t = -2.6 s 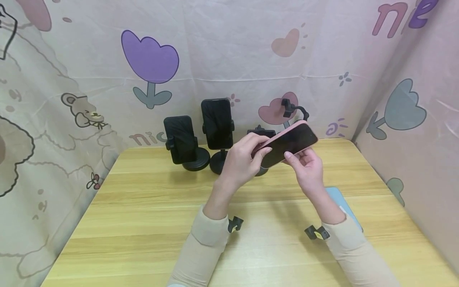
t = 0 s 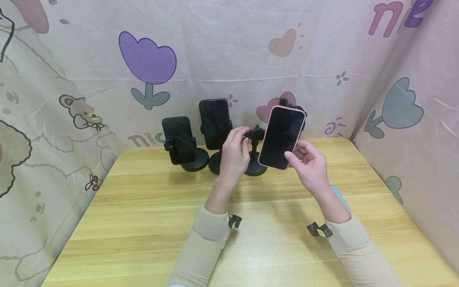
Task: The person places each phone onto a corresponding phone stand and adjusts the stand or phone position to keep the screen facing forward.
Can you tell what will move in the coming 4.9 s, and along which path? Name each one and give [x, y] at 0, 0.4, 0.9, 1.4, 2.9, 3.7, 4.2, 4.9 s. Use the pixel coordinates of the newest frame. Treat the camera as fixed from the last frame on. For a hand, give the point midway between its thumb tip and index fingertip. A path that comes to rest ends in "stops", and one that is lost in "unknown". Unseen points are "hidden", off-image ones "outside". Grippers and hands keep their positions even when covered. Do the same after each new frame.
phone in pink case: [282, 137] [287, 129] [289, 107] [280, 103] [272, 111] [273, 111] [268, 112] [261, 113]
right hand: [284, 150] [286, 142] [284, 121] [276, 115] [271, 116] [271, 116] [268, 115] [264, 109]

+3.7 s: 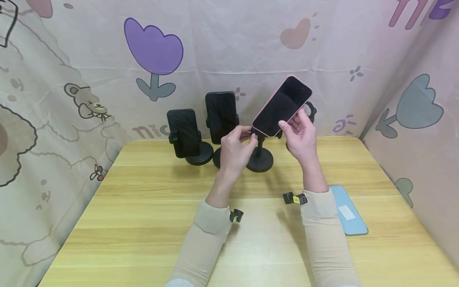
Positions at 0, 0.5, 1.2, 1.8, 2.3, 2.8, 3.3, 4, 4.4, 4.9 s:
phone in pink case: [282, 106] [277, 107] [270, 108] [269, 109] [271, 109] [270, 109] [269, 112] [270, 113] stops
right hand: [280, 112] [277, 111] [273, 104] [277, 85] [278, 85] [277, 87] [277, 89] [277, 92] stops

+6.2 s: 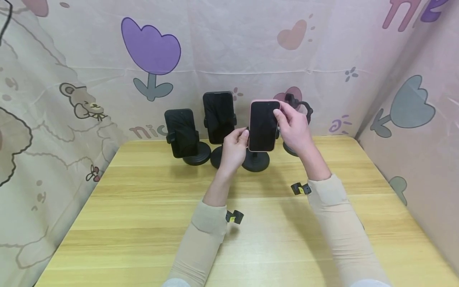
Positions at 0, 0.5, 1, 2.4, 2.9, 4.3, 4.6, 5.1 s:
black round-base phone stand: [306, 114] [306, 114] [306, 114] [302, 126] [300, 133] [295, 148] [299, 147] [300, 147]
left hand: [245, 129] [244, 129] [245, 129] [245, 129] [245, 129] [272, 130] [291, 134] [294, 134]
right hand: [271, 106] [271, 110] [275, 105] [308, 109] [307, 113] [296, 127] stops

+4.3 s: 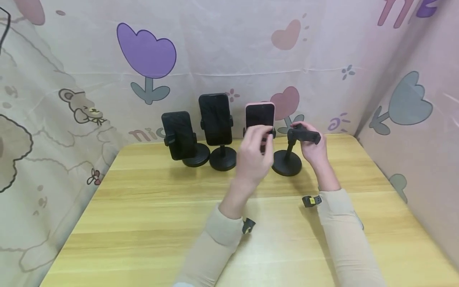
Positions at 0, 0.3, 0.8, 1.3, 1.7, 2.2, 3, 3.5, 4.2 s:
light blue phone: [360, 222] [360, 222] [360, 222] [360, 222] [360, 222] [340, 209] [336, 198] [328, 178] [285, 156]
left hand: [267, 130] [286, 134] [290, 134] [290, 135] [289, 135] [289, 136] [286, 134] [274, 134] [256, 148]
right hand: [293, 127] [293, 127] [292, 126] [318, 128] [320, 153] [324, 188] [322, 179] [325, 161] [294, 134]

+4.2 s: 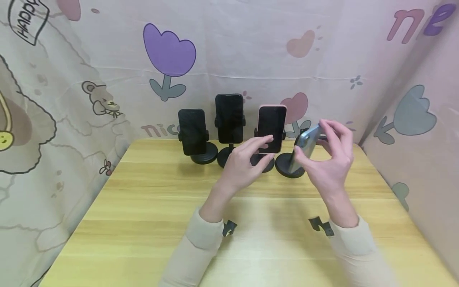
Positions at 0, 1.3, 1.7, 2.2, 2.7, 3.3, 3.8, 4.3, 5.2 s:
light blue phone: [305, 147] [267, 131] [272, 132] [279, 131] [278, 140] [272, 122] [271, 129] [278, 128] [330, 103]
left hand: [269, 146] [253, 143] [258, 145] [255, 140] [249, 152] [249, 143] [250, 143] [253, 142] [284, 135]
right hand: [306, 134] [264, 131] [269, 132] [275, 132] [274, 139] [267, 133] [265, 137] [270, 134] [321, 112]

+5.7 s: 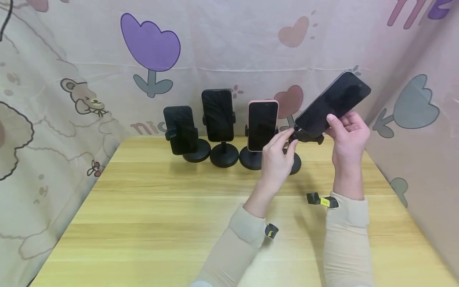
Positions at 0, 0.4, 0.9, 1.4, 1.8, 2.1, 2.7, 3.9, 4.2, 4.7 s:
light blue phone: [332, 104] [325, 111] [327, 114] [328, 114] [328, 115] [327, 115] [325, 116] [316, 118] stops
right hand: [329, 109] [324, 115] [323, 116] [323, 118] [323, 119] [322, 119] [321, 121] [326, 106] stops

